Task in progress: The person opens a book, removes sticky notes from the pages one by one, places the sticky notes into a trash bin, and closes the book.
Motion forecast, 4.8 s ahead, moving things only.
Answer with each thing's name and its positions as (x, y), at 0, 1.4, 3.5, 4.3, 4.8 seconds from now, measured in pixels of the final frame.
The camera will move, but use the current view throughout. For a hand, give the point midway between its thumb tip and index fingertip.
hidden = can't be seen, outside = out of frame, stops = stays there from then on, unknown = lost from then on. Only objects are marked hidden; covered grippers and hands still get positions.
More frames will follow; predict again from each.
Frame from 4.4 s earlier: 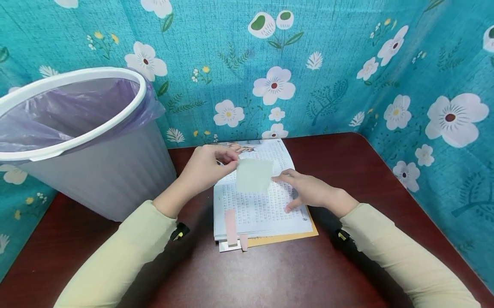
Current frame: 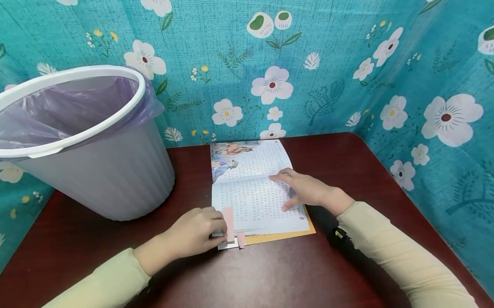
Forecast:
left hand: (228, 236) (217, 238) unknown

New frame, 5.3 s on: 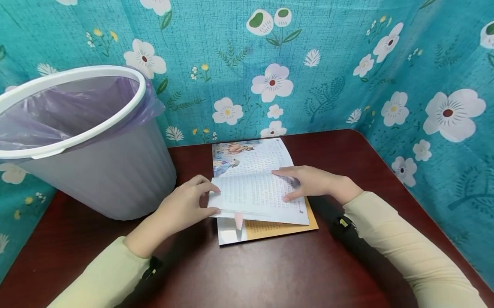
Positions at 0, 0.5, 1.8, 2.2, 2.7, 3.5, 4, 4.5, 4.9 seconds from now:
pink sticky note strip: (239, 222) (239, 222) (239, 222) (239, 222) (239, 222) (239, 222) (239, 222) (244, 221) (244, 213)
left hand: (222, 205) (228, 195) (225, 201) (226, 202) (226, 202) (226, 202) (239, 223) (245, 231) (240, 226)
right hand: (283, 187) (282, 187) (288, 155) (285, 154) (286, 170) (283, 189) (285, 192) stops

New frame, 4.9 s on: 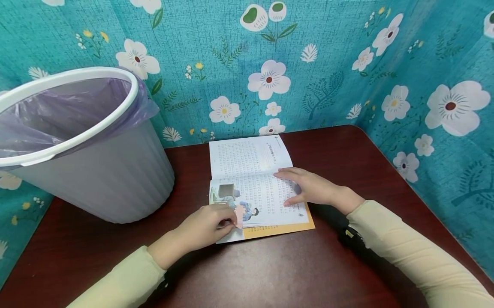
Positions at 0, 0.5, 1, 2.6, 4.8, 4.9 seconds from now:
pink sticky note strip: (239, 216) (235, 215) (223, 216) (53, 131) (40, 130) (46, 139)
left hand: (239, 227) (231, 226) (225, 219) (35, 126) (45, 122) (46, 125)

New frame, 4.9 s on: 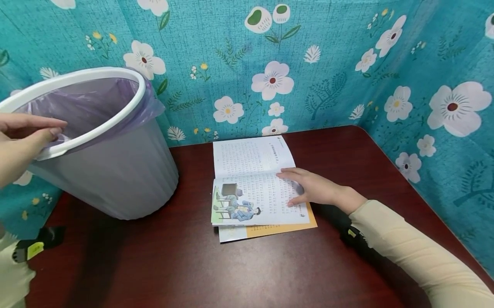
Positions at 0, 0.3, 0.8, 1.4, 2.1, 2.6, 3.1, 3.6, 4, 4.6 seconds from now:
yellow and white paperback book: (259, 179) (259, 179) (260, 167) (253, 157) (254, 159) (255, 170) (262, 191) (263, 191) (262, 193) (258, 190)
left hand: (58, 124) (65, 116) unknown
right hand: (288, 191) (288, 191) (306, 148) (293, 153) (253, 183) (266, 193) (287, 191) (305, 172) (297, 166) (280, 176)

